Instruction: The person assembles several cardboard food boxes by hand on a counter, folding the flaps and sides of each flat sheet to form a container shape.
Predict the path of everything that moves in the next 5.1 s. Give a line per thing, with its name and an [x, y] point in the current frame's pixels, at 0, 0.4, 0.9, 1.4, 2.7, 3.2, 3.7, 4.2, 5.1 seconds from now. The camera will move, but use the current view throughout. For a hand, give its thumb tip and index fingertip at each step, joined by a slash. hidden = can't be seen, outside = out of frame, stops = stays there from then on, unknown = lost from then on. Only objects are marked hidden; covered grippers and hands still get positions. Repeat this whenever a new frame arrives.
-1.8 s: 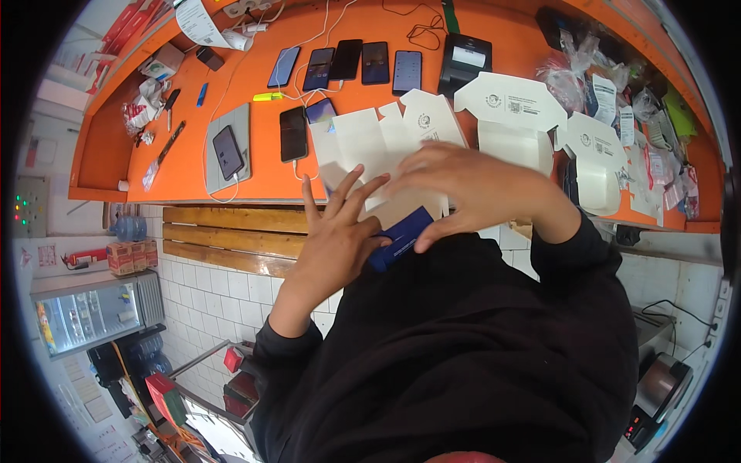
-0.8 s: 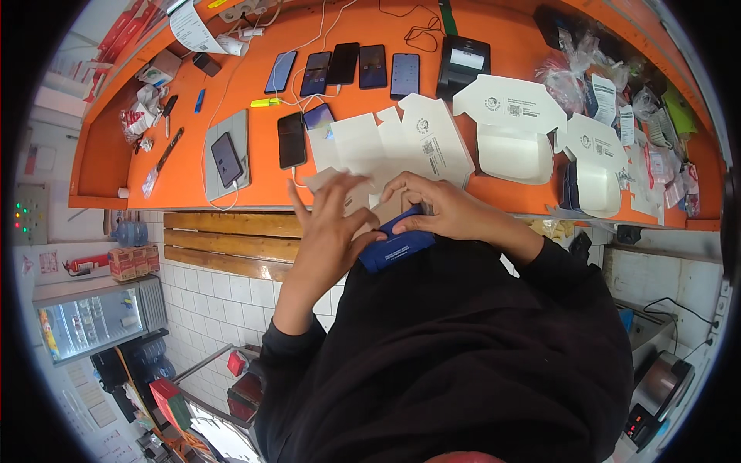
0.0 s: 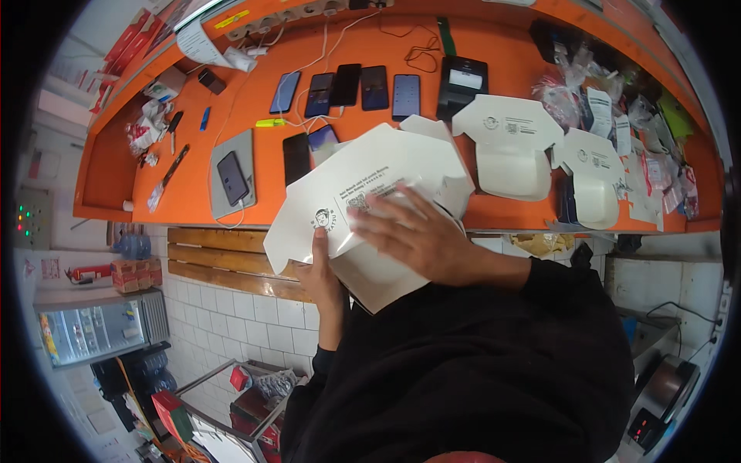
white and blue cardboard food box: [370, 226] [425, 195] [525, 137] [505, 158] [509, 160] [507, 157] [509, 149] [503, 144] [510, 140]
white and blue cardboard food box: [446, 150] [446, 150] [446, 150] [446, 150] [446, 150] [446, 150] [446, 150] [446, 150] [408, 159]
left hand: [316, 226]/[317, 220] [359, 173]/[355, 165] [468, 200]/[475, 190] [459, 214]/[466, 206] [462, 205]/[460, 192] [460, 204]/[459, 191] [471, 184]/[462, 166] [464, 146]/[457, 140] [399, 188]/[399, 173]
right hand: [381, 251]/[366, 228] [465, 171]/[457, 137] [547, 159]/[557, 150] [536, 172]/[542, 157] [475, 210]/[482, 199] [473, 210]/[480, 201] [538, 162]/[542, 162] [529, 167]/[531, 168] [497, 168]/[508, 156]

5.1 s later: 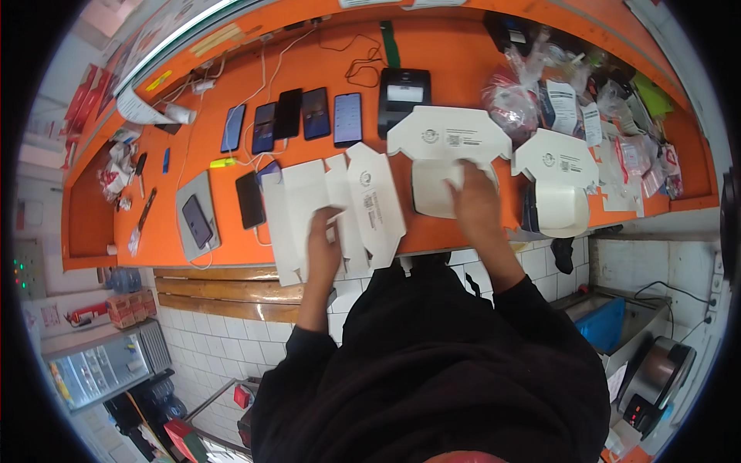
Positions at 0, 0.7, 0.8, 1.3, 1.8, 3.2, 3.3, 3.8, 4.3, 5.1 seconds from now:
white and blue cardboard food box: [330, 214] [331, 207] [332, 207] [328, 214] [317, 238] [288, 269] [286, 276] [271, 259] [307, 314] [303, 306]
left hand: [344, 224]/[342, 209] [300, 283]/[304, 267] [299, 280]/[303, 268] [300, 277]/[296, 275] [272, 277]/[261, 271] [305, 303]/[283, 290] [293, 304]/[269, 289] [226, 301]/[191, 300] [315, 313]/[316, 296] [301, 305]/[318, 290]
right hand: [443, 189]/[454, 173] [348, 254]/[344, 252] [348, 253]/[345, 252] [343, 265]/[338, 258] [306, 239]/[313, 235] [321, 281]/[315, 272] [316, 292]/[299, 275] [319, 279]/[292, 228] [310, 294]/[312, 280] [324, 303]/[334, 289]

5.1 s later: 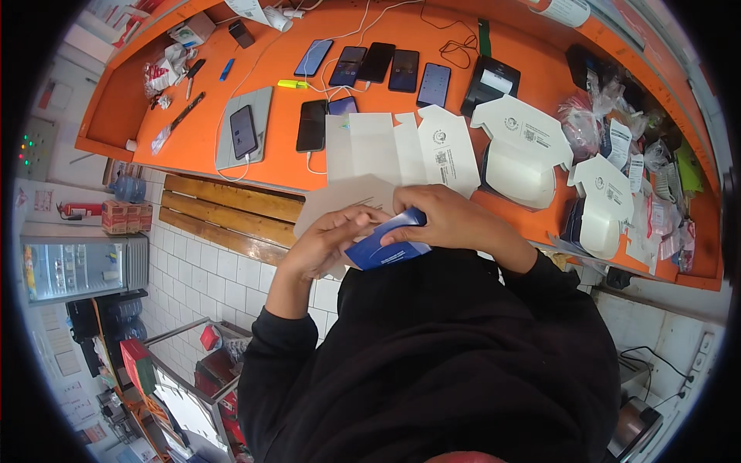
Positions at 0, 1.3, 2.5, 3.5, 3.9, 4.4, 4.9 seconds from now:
white and blue cardboard food box: [365, 226] [377, 152] [524, 150] [526, 148] [524, 145] [522, 142] [517, 140]
white and blue cardboard food box: [396, 153] [396, 153] [396, 153] [396, 153] [396, 153] [412, 147] [393, 156]
left hand: [365, 224]/[383, 217] [318, 169]/[328, 175] [467, 193]/[474, 180] [466, 191]/[473, 168] [471, 196]/[485, 169] [428, 208]/[430, 171] [337, 227]/[341, 213]
right hand: [391, 229]/[404, 220] [349, 268]/[357, 253] [543, 190]/[556, 170] [480, 188]/[486, 185] [524, 171]/[534, 163] [526, 168]/[533, 157] [387, 214]/[388, 209]

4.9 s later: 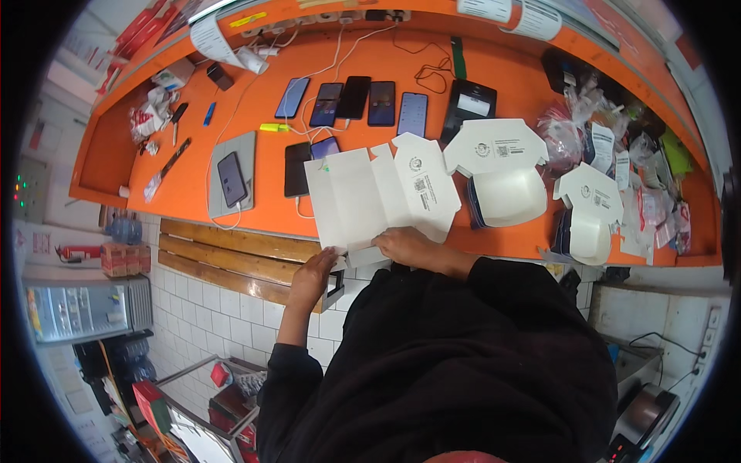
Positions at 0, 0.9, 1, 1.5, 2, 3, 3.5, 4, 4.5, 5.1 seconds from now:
white and blue cardboard food box: [377, 199] [347, 249] [342, 265] [345, 286] [356, 312] [345, 308] [363, 389] [359, 363] [370, 354] [362, 368]
left hand: [333, 267]/[335, 254] [312, 249]/[302, 240] [325, 250]/[314, 241] [311, 262]/[293, 252] [353, 280]/[335, 259] [305, 281]/[297, 252] [371, 296]/[381, 284] [369, 285]/[381, 282] [336, 293]/[327, 288] [363, 291]/[355, 275]
right hand: [379, 250]/[379, 246] [361, 224]/[369, 220] [358, 235]/[364, 229] [406, 227]/[406, 212] [381, 243]/[384, 236] [390, 251]/[388, 191] [371, 291]/[372, 270] [381, 285]/[387, 264] [402, 239]/[425, 246] [372, 286]/[390, 275]

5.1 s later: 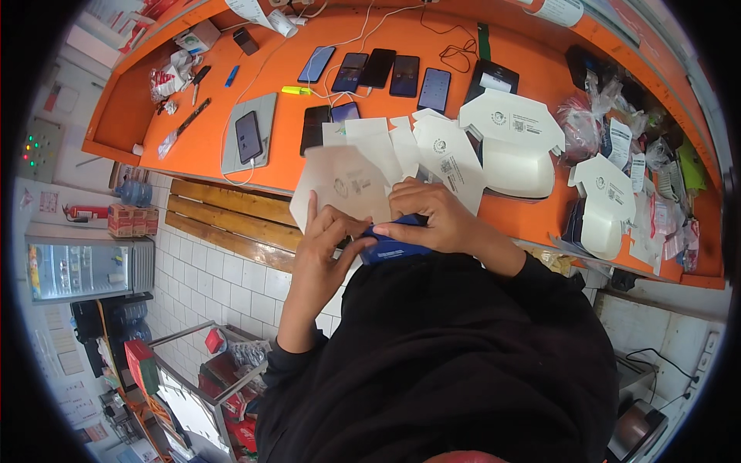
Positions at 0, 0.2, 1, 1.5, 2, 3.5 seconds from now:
white and blue cardboard food box: [370, 214] [380, 157] [413, 180] [518, 140] [516, 149] [513, 155]
left hand: [369, 244]/[363, 225] [343, 220]/[329, 200] [361, 159]/[353, 150] [470, 197]/[479, 186] [477, 201]/[480, 190] [471, 193]/[474, 176]
right hand: [380, 234]/[400, 226] [367, 228]/[391, 225] [461, 170]/[456, 133] [541, 161]/[556, 152] [547, 166]/[559, 157] [480, 194]/[486, 190]

